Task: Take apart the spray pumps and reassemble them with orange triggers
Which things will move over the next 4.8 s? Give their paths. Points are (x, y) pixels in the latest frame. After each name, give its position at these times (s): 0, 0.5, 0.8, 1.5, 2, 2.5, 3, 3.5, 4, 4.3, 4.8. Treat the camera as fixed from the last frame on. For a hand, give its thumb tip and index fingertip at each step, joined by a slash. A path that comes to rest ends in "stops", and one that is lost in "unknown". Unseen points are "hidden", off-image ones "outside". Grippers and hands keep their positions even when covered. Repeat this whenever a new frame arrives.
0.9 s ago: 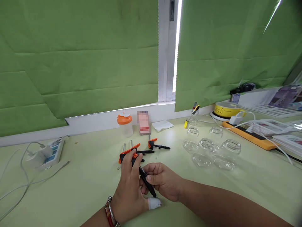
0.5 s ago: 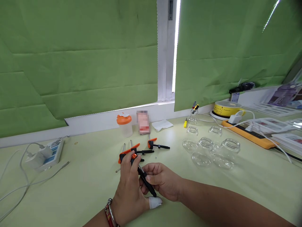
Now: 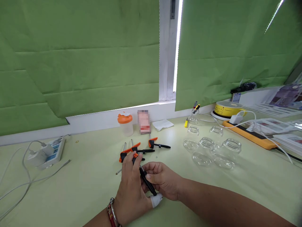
black spray pump with orange trigger: (141, 169) (140, 169) (140, 171) (144, 189) (144, 191) (144, 190) (143, 190) (144, 193) stops
small translucent pump fitting: hidden hidden hidden hidden (157, 157) (155, 161) (151, 167) hidden hidden hidden hidden
left hand: (155, 189)/(142, 155) (152, 187)/(141, 154) (152, 188)/(139, 152) (145, 170)/(150, 171) (145, 173)/(151, 173) (145, 173)/(151, 173) (145, 172)/(152, 173) (149, 182)/(154, 173) stops
right hand: (146, 178)/(140, 173) (146, 176)/(138, 172) (146, 177)/(140, 176) (158, 156)/(156, 156) (158, 157)/(155, 156) (159, 161)/(158, 162) (152, 169)/(149, 169) (148, 190)/(146, 185) (148, 195)/(148, 187) (149, 198)/(150, 187) (149, 199)/(151, 186)

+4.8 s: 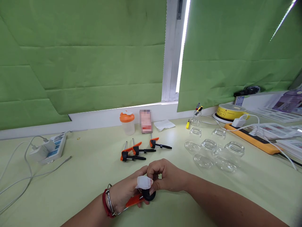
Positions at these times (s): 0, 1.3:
right hand: (152, 198)/(153, 186) (151, 191)/(149, 185)

